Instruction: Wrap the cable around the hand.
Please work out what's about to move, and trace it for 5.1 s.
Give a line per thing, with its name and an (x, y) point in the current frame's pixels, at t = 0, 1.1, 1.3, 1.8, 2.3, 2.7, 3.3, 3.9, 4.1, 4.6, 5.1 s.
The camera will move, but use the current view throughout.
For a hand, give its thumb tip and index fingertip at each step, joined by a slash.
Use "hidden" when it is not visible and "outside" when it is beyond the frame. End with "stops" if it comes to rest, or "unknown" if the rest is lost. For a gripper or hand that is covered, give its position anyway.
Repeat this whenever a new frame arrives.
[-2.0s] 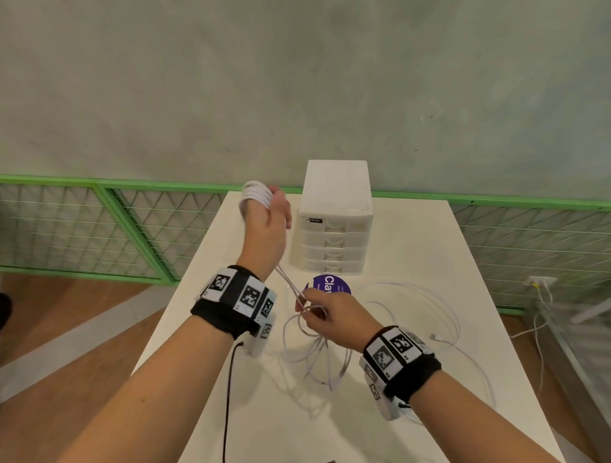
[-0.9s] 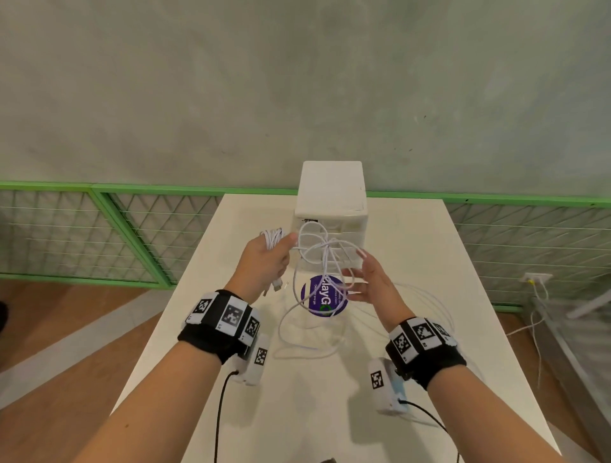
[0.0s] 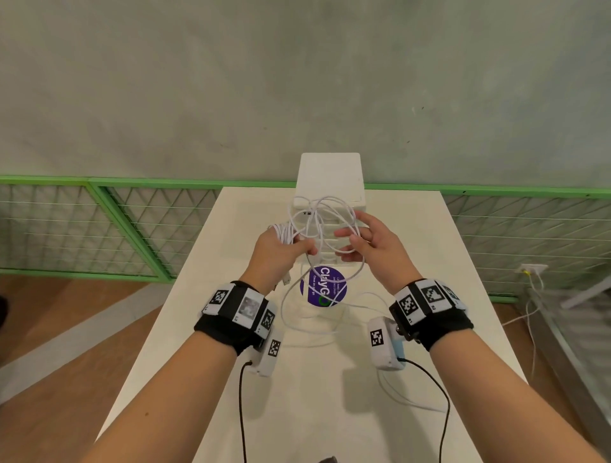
white cable: (321, 234) (318, 231) (316, 229) (316, 236) (318, 234) (326, 240) (317, 225) (312, 225) (312, 225) (312, 232) (312, 237)
left hand: (316, 242)/(304, 250) (309, 242)/(311, 249) (313, 245)/(311, 250) (310, 241)/(303, 247) (326, 247)/(312, 243) (336, 254)/(334, 240) (316, 234)/(310, 229) (311, 233)/(302, 229) (310, 232)/(302, 232) (332, 241)/(306, 240) (323, 248)/(318, 231)
right hand: (350, 237)/(350, 212) (330, 248)/(335, 246) (320, 250)/(327, 248) (349, 240)/(344, 237) (356, 230)/(352, 233) (346, 236)/(341, 235) (342, 232)/(339, 226) (319, 257)/(332, 233) (331, 256)/(331, 239) (335, 265)/(323, 240) (338, 262)/(319, 243)

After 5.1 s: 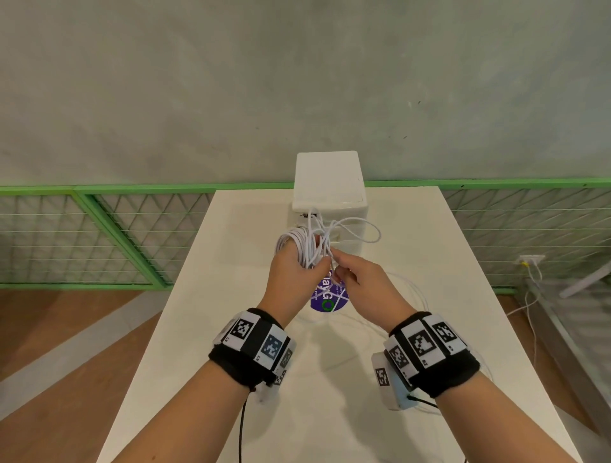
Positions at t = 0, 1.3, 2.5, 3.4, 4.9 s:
left hand: (328, 255)/(322, 237) (321, 255)/(320, 259) (320, 241)/(322, 237) (315, 238)/(316, 237) (317, 257)/(320, 260)
right hand: (343, 268)/(322, 249) (331, 260)/(332, 261) (330, 246)/(329, 241) (335, 262)/(331, 261) (336, 249)/(323, 238)

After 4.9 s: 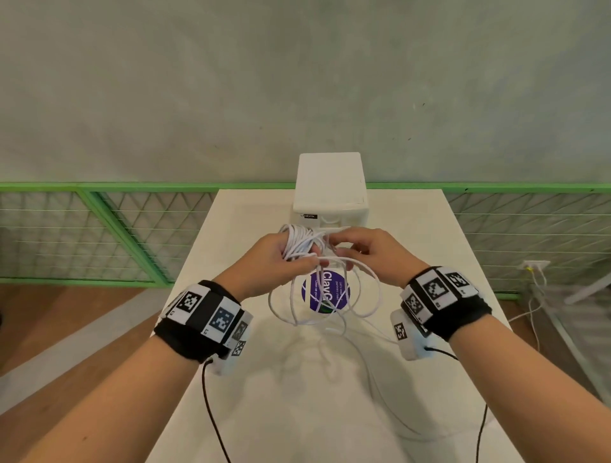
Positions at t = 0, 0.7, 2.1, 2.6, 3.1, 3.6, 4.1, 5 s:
white cable: (313, 256) (315, 266) (309, 260) (301, 266) (313, 265) (306, 282) (310, 272) (299, 267)
left hand: (315, 258)/(318, 260) (307, 257)/(311, 265) (301, 249)/(304, 252) (299, 256)/(300, 269) (318, 261)/(323, 263) (301, 281)/(298, 287) (307, 273)/(309, 277) (286, 242)/(279, 262)
right hand: (335, 251)/(323, 239) (383, 266)/(383, 249) (310, 255)/(305, 247) (408, 231)/(404, 232) (334, 252)/(322, 247) (421, 219)/(415, 217) (326, 261)/(321, 255) (353, 240)/(347, 234)

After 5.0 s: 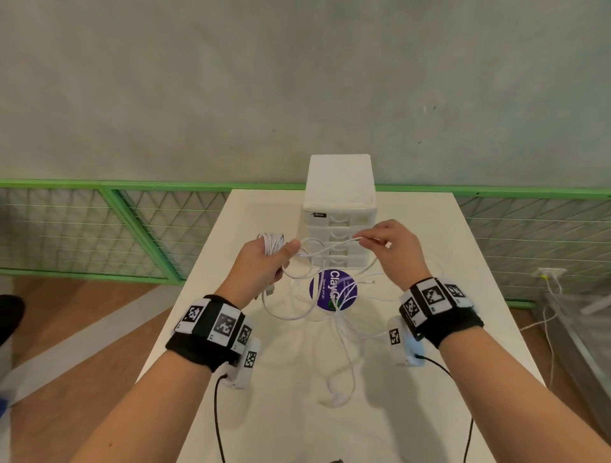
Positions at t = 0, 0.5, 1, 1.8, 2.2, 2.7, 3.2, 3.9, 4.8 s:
white cable: (307, 262) (306, 267) (311, 261) (310, 252) (302, 244) (305, 236) (313, 253) (306, 258) (301, 267)
left hand: (295, 237)/(288, 257) (298, 221)/(307, 252) (295, 242)/(283, 264) (289, 213)/(293, 231) (267, 192)/(280, 207) (280, 194)/(292, 207) (322, 244)/(306, 244) (298, 244)/(288, 243) (283, 256)/(273, 259)
right hand: (360, 237)/(354, 231) (302, 279)/(316, 224) (344, 247)/(352, 245) (323, 261)/(341, 216) (351, 305)/(348, 284) (339, 236)/(328, 236) (351, 216)/(332, 223) (342, 246)/(320, 227) (423, 243)/(416, 230)

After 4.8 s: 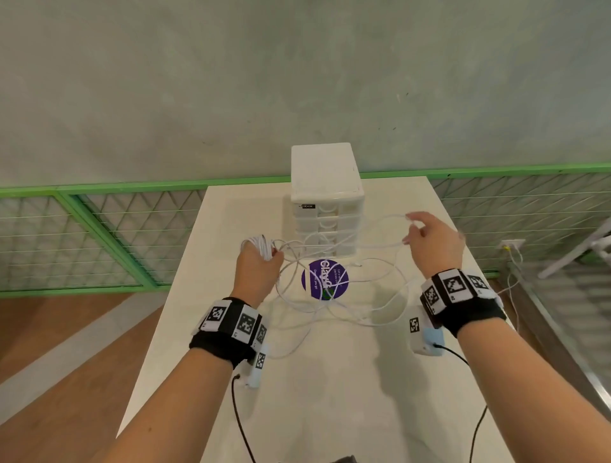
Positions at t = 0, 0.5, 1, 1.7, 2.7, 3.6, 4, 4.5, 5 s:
white cable: (298, 260) (300, 251) (310, 241) (304, 262) (291, 257) (306, 248) (305, 249) (299, 250) (289, 259)
left hand: (278, 251)/(268, 254) (289, 242)/(282, 243) (309, 239)/(296, 241) (271, 248)/(267, 251) (259, 253)/(256, 256) (305, 235)/(294, 240) (283, 241)/(275, 244) (294, 241)/(286, 243) (264, 258)/(257, 265)
right hand: (413, 227)/(405, 215) (339, 255)/(311, 254) (315, 256)/(312, 249) (424, 236)/(418, 228) (377, 223)/(368, 228) (323, 247)/(330, 244) (404, 204)/(395, 198) (338, 230)/(322, 221) (399, 210)/(396, 213)

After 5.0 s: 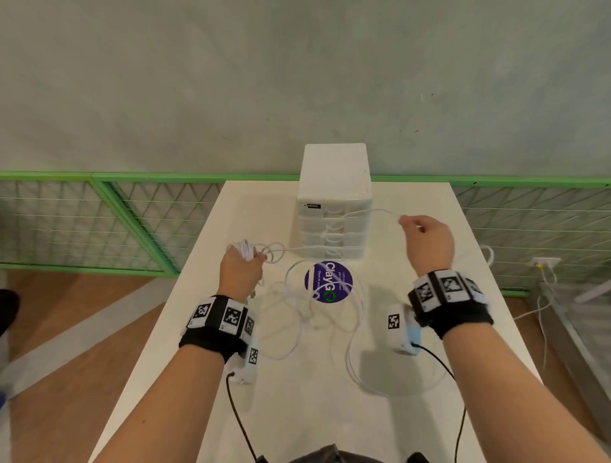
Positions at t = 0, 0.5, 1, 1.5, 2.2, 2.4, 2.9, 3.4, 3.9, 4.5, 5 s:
white cable: (286, 258) (309, 250) (321, 239) (316, 242) (323, 235) (320, 239) stops
left hand: (263, 255)/(256, 261) (299, 235)/(300, 245) (302, 225)/(287, 241) (302, 224)/(304, 242) (306, 236)/(291, 236) (303, 238)/(293, 238) (308, 227)/(291, 237) (306, 211)/(302, 228) (301, 207)/(301, 225) (319, 229)/(301, 237) (311, 239)/(285, 243)
right hand: (404, 215)/(402, 219) (337, 239)/(337, 218) (418, 207)/(398, 197) (327, 225)/(323, 224) (373, 215)/(365, 217) (347, 223)/(322, 203) (346, 222)/(344, 224) (339, 231)/(330, 237) (340, 236)/(329, 227) (320, 248)/(321, 245) (348, 228)/(339, 237)

